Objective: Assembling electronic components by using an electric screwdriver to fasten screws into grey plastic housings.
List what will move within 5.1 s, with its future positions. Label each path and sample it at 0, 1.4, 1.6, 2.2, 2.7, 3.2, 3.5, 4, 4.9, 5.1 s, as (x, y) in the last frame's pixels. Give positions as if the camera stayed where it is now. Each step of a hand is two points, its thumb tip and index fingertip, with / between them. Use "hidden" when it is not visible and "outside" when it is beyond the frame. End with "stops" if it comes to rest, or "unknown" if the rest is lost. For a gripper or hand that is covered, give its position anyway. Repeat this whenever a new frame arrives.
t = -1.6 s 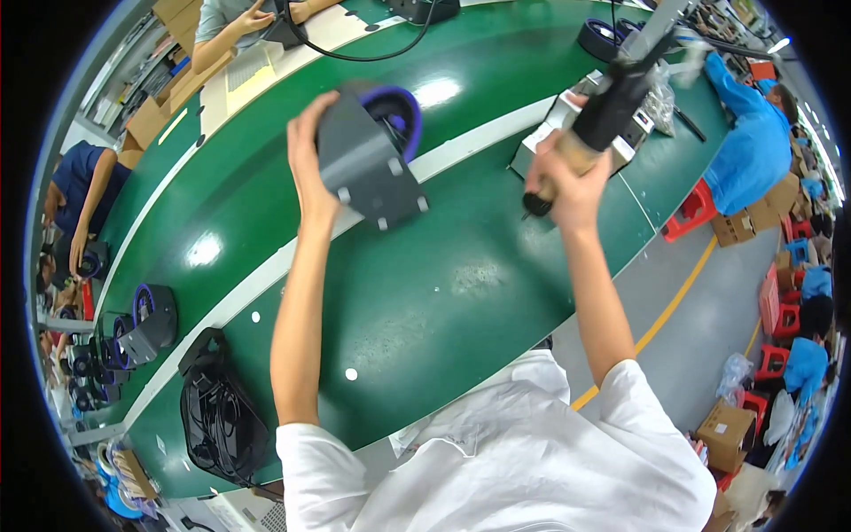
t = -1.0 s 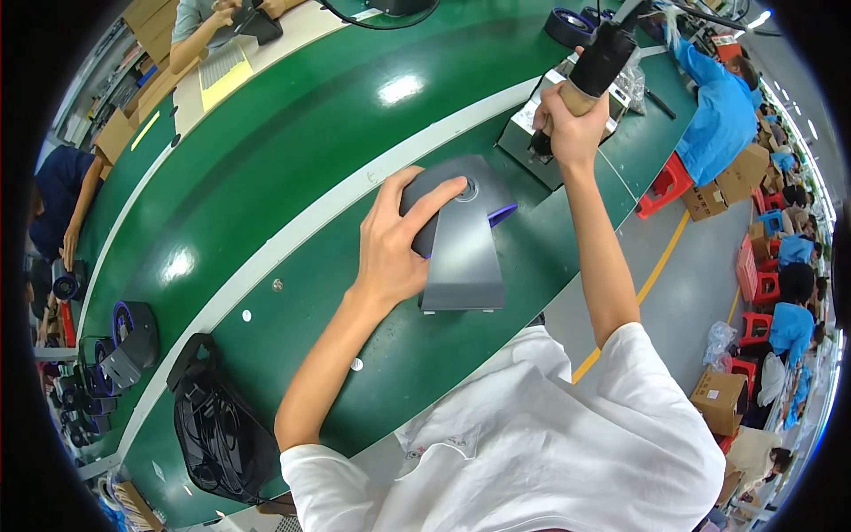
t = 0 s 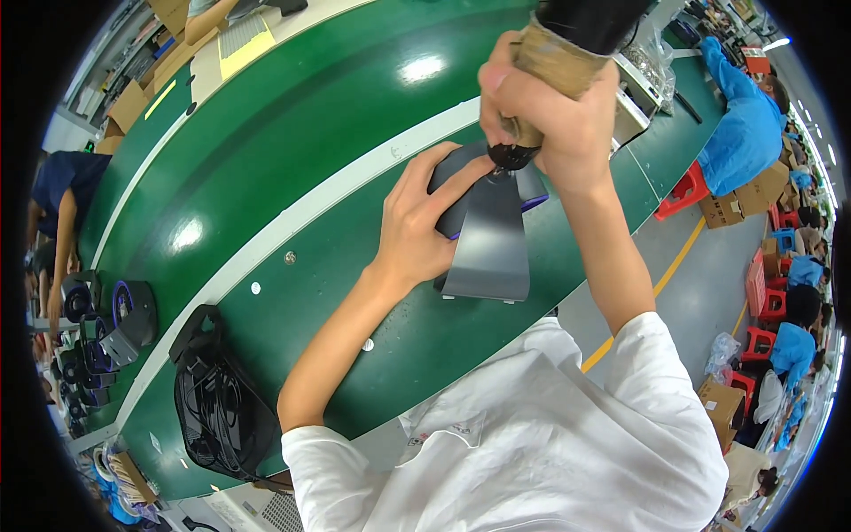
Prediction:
black electric screwdriver with taped grip: (565, 56) (599, 52) (603, 37) (659, 96) (632, 93) (508, 93) (495, 87) (501, 96) (496, 111) (504, 107)
grey and purple fan with stand: (484, 215) (466, 185) (466, 190) (474, 173) (398, 113) (231, 106) stops
left hand: (482, 219)/(490, 156) (455, 195)/(503, 218) (454, 199)/(500, 222) (431, 182)/(481, 203) (361, 126)/(354, 114) (260, 156)/(254, 159) unknown
right hand: (497, 68)/(509, 90) (537, 45)/(540, 57) (520, 60)/outside (600, 79)/(622, 26) (602, 83)/(606, 45) (479, 109)/(481, 74) (461, 104)/(466, 70) (466, 120)/(473, 80) (469, 125)/(476, 89) (475, 124)/(481, 89)

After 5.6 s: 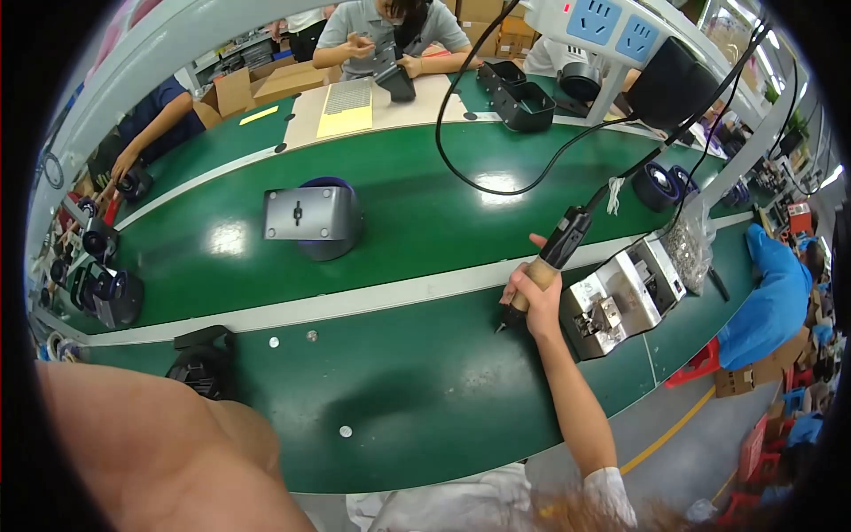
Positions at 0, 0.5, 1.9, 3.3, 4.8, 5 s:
black electric screwdriver with taped grip: (548, 262) (553, 259) (548, 256) (550, 262) (499, 254) (508, 246)
right hand: (515, 265)/(532, 229) (521, 266)/(537, 228) (517, 266)/(532, 229) (521, 270)/(536, 234) (487, 271)/(504, 238) (485, 270)/(504, 233)

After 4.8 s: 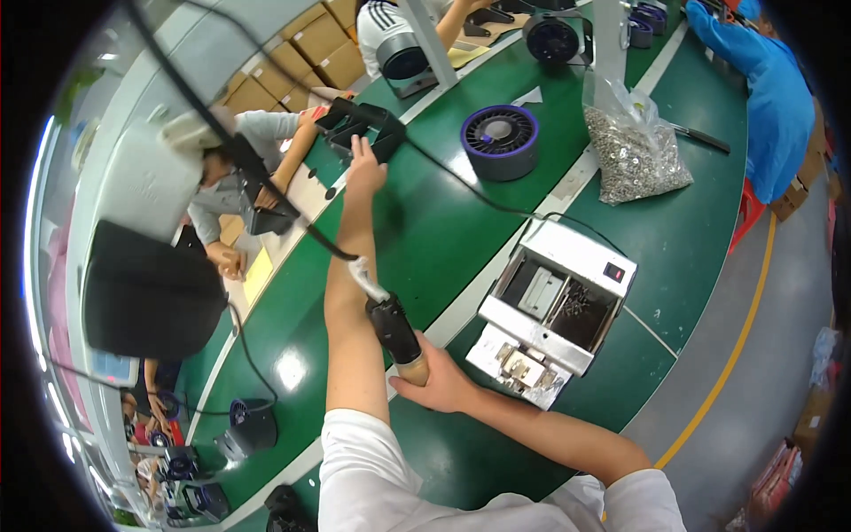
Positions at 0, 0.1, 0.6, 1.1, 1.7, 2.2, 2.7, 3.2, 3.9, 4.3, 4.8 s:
black electric screwdriver with taped grip: (402, 346) (406, 332) (411, 305) (436, 309) (435, 301) (424, 350) (488, 431) (456, 439) (607, 359) (558, 321) (330, 501)
round grey and purple fan housing: (500, 142) (500, 142) (500, 142) (500, 142) (451, 195) (259, 478) (315, 523) (349, 511) (362, 489) (372, 477) (377, 476)
grey U-shaped stand bracket: (362, 137) (370, 134) (382, 274) (391, 320) (379, 322) (394, 415) (462, 471) (425, 492) (413, 477) stops
left hand: (388, 160)/(371, 137) (376, 160)/(361, 145) (363, 307)/(371, 312) (439, 150)/(421, 141) (410, 170)/(399, 163) (316, 407)/(283, 381) (375, 495)/(348, 483) (402, 492)/(377, 483) (415, 484)/(379, 461) (419, 478)/(379, 463) (420, 477)/(383, 464)
right hand: (397, 372)/(399, 324) (392, 375)/(395, 321) (398, 347)/(409, 304) (404, 349)/(410, 347) (402, 341)/(411, 327) (417, 399)/(425, 372) (467, 475)/(479, 436) (447, 484)/(456, 441) (512, 348)/(605, 268) (501, 323)/(547, 263) (316, 492)/(285, 433)

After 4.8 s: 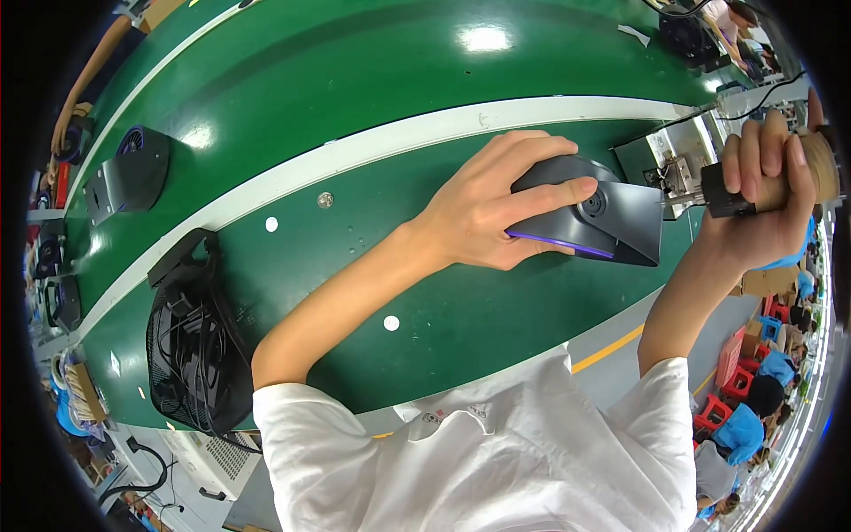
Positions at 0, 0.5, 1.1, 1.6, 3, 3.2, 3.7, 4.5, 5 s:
black electric screwdriver with taped grip: (798, 170) (772, 158) (757, 148) (741, 156) (717, 152) (732, 159) (765, 177) (769, 170) (756, 156)
round grey and purple fan housing: (565, 206) (564, 205) (561, 205) (560, 202) (544, 203) (558, 207) (593, 209) (617, 212) (620, 212)
grey U-shaped stand bracket: (628, 219) (625, 228) (620, 231) (613, 233) (587, 160) (591, 162) (600, 152) (618, 145) (616, 132)
left hand: (554, 242)/(590, 189) (557, 247)/(584, 184) (557, 243)/(589, 186) (553, 240)/(585, 184) (506, 206)/(548, 240) (503, 205)/(534, 273) (607, 225)/(621, 158) (606, 216)/(626, 162) (602, 219)/(619, 173)
right hand: (798, 157)/(780, 97) (744, 147)/(756, 43) (712, 154)/(701, 50) (682, 148)/(698, 92) (683, 136)/(714, 133) (708, 140)/(716, 137) (797, 209)/(759, 117) (812, 224)/(762, 86) (789, 209)/(695, 121)

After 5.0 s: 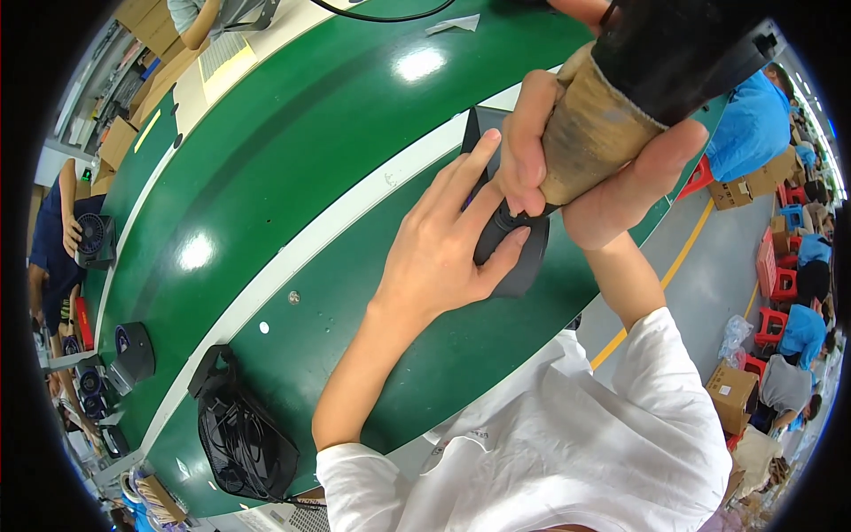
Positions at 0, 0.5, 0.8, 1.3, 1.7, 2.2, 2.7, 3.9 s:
black electric screwdriver with taped grip: (625, 93) (658, 107) (715, 121) (528, 132) (525, 146) (530, 153) (527, 157) (526, 159)
round grey and purple fan housing: (508, 233) (527, 222) (444, 186) (297, 163) stops
grey U-shaped stand bracket: (487, 140) (486, 136) (485, 134) (335, 113) stops
left hand: (513, 233)/(509, 181) (537, 253)/(523, 188) (459, 200)/(421, 123) (443, 190)/(438, 181) (485, 262)/(466, 265) (495, 292)/(472, 283) (497, 286)/(476, 281) (497, 291)/(479, 289)
right hand: (714, 142)/(521, 100) (746, 173)/(575, 9) (764, 171)/(663, 31) (489, 193)/(475, 111) (497, 204)/(461, 126) (509, 206)/(463, 136) (510, 208)/(462, 144) (511, 207)/(460, 145)

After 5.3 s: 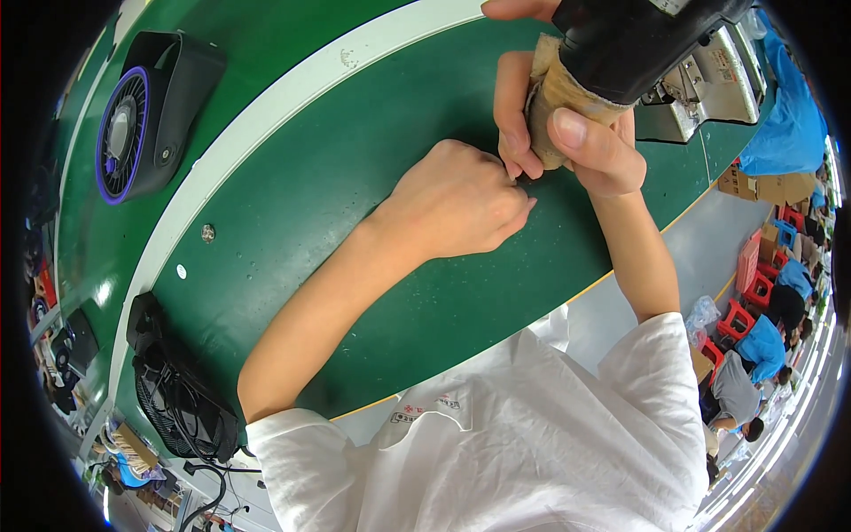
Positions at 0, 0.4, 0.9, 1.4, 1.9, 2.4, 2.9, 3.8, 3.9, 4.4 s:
black electric screwdriver with taped grip: (605, 66) (611, 71) (620, 89) (622, 96) (622, 95) (613, 80) (586, 50) (542, 40) (550, 45) (787, 113)
grey and purple fan with stand: hidden hidden hidden hidden hidden hidden hidden outside outside (445, 56)
left hand: (521, 204)/(484, 207) (512, 213)/(484, 218) (506, 223)/(483, 227) (506, 222)/(478, 223) (504, 221)/(480, 225) (501, 223)/(481, 227) (467, 171)/(444, 177) unknown
right hand: (557, 124)/(481, 13) (560, 138)/(482, 25) (561, 163)/(499, 83) (573, 171)/(492, 20) (574, 169)/(493, 21) (557, 154)/(493, 48) (527, 117)/(501, 16) (504, 81)/(527, 20) (510, 78)/(543, 16) (821, 167)/(770, 53)

